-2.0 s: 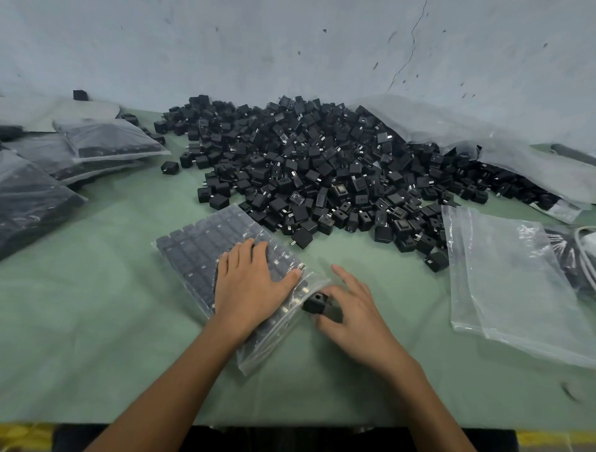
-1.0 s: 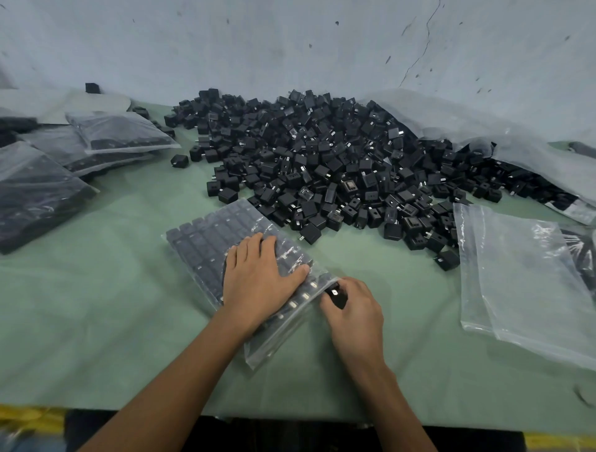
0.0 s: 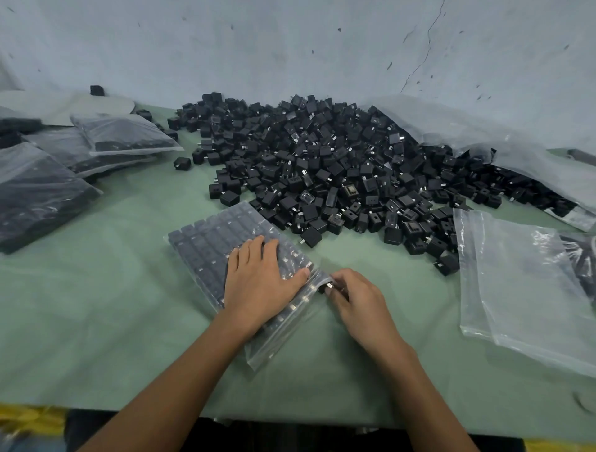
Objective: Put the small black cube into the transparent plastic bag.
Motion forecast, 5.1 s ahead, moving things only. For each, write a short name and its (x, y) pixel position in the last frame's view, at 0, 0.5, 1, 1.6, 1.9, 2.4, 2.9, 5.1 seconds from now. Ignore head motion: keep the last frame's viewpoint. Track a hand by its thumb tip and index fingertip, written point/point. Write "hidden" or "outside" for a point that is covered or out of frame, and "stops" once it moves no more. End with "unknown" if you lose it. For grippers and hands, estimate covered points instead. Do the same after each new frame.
transparent zip bag filled with black cubes: (248, 277) (250, 278) (249, 277) (249, 277) (252, 277) (250, 273) (251, 271) (204, 267)
small black cube charger: (448, 264) (448, 264) (448, 264) (448, 255) (441, 250) (309, 340) (299, 308) hidden
left hand: (307, 266)/(275, 237) (308, 267)/(276, 239) (308, 267)/(274, 239) (296, 249)/(278, 241) (291, 287)/(287, 273) (285, 309)/(284, 308) (279, 299)/(281, 294) (253, 276)/(256, 282)
right hand: (329, 289)/(329, 286) (331, 288)/(340, 292) (324, 287)/(332, 286) (439, 268)/(442, 264) (433, 249)/(439, 252) (309, 334)/(306, 321) (293, 307)/(300, 309) unknown

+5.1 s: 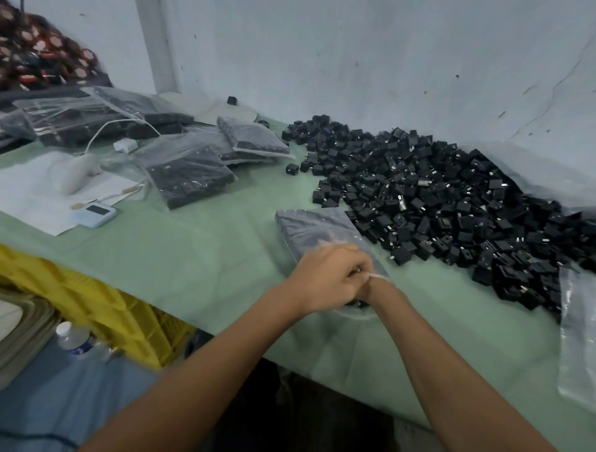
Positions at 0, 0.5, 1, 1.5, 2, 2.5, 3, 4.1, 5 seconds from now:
transparent zip bag filled with black cubes: (328, 253) (330, 256) (333, 263) (335, 266) (334, 268) (326, 267) (332, 275) stops
left hand: (365, 271)/(366, 277) (366, 274)/(366, 277) (327, 220)/(325, 232) (323, 220)/(317, 228) (323, 229)/(311, 215) (326, 227)/(312, 217) (322, 233)/(308, 230) (286, 304)/(280, 317) (290, 321)/(286, 339)

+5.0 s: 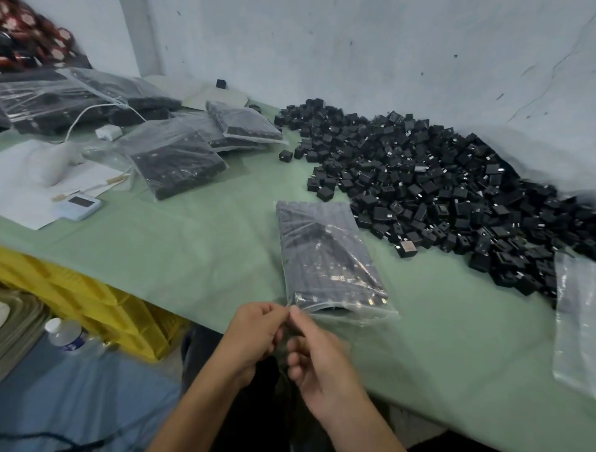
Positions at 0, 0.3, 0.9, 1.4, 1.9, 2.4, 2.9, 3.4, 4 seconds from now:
left hand: (287, 313)/(284, 331) (284, 315)/(281, 330) (270, 320)/(271, 333) (267, 319)/(264, 331) stops
right hand: (286, 309)/(280, 327) (284, 314)/(283, 320) (278, 325)/(279, 332) (278, 321)/(280, 329) (284, 320)/(286, 327) (286, 322)/(289, 330) (291, 322)/(293, 329) (298, 319)/(304, 329) (305, 320)/(311, 328)

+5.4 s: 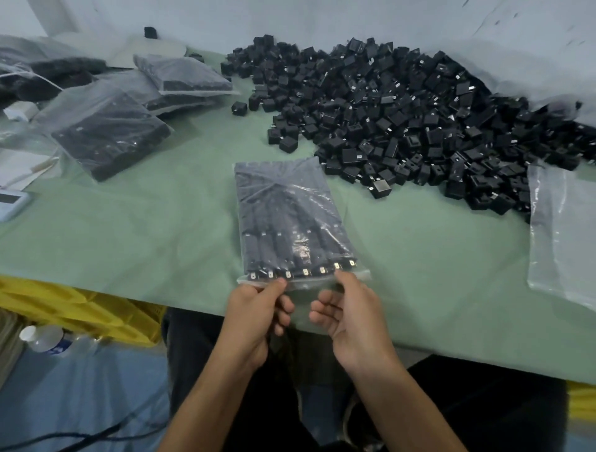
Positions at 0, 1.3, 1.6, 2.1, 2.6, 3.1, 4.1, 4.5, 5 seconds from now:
transparent zip bag filled with black cubes: (292, 224) (295, 202) (294, 201) (291, 202) (292, 203) (295, 203) (298, 205) stops
left hand: (283, 276)/(288, 296) (347, 245)/(350, 260) (347, 247)/(345, 255) (335, 252)/(336, 255) (333, 253)/(338, 258) (326, 252)/(328, 257) (312, 256)/(308, 260) (303, 256)/(300, 261) (279, 260)/(283, 260)
right hand: (332, 268)/(328, 274) (349, 245)/(348, 253) (346, 244)/(349, 253) (347, 251)/(350, 256) (342, 247)/(345, 257) (338, 249)/(339, 257) (343, 250)/(348, 255) stops

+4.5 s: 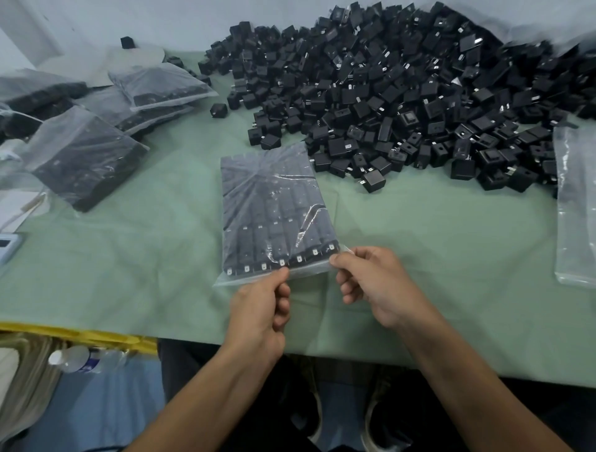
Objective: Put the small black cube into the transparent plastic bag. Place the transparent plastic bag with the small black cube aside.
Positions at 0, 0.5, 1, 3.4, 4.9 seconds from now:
transparent zip bag filled with black cubes: (276, 215) (277, 217) (277, 216) hidden (20, 106)
empty transparent zip bag: (576, 205) (576, 205) (576, 205) outside (275, 198)
left hand: (288, 271)/(282, 279) (263, 277)/(263, 280) (304, 267)/(299, 276) (266, 218)/(266, 207) (322, 247)/(322, 249)
right hand: (330, 259)/(334, 266) (330, 259)/(333, 266) (303, 261)/(300, 271) outside (368, 276)/(361, 267)

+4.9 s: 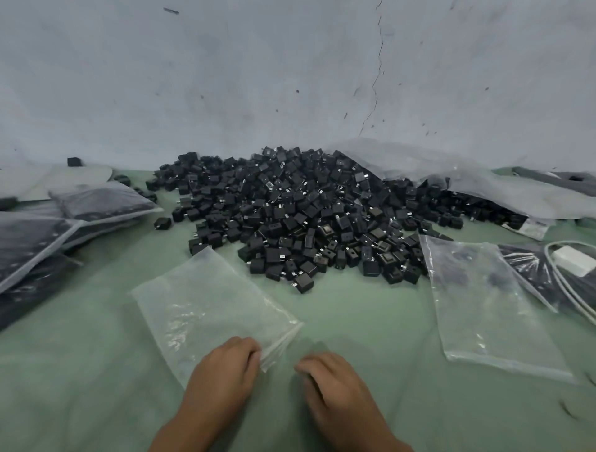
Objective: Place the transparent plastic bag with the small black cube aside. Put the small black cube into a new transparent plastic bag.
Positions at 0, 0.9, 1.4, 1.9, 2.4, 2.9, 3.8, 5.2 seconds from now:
empty transparent zip bag: (214, 312) (222, 301) (185, 302) (186, 300) hidden hidden (213, 315) (160, 344)
left hand: (261, 353)/(261, 355) (268, 313)/(281, 301) (294, 309)/(292, 310) (239, 317)/(245, 308) unknown
right hand: (305, 378)/(297, 369) (241, 331)/(236, 315) unknown

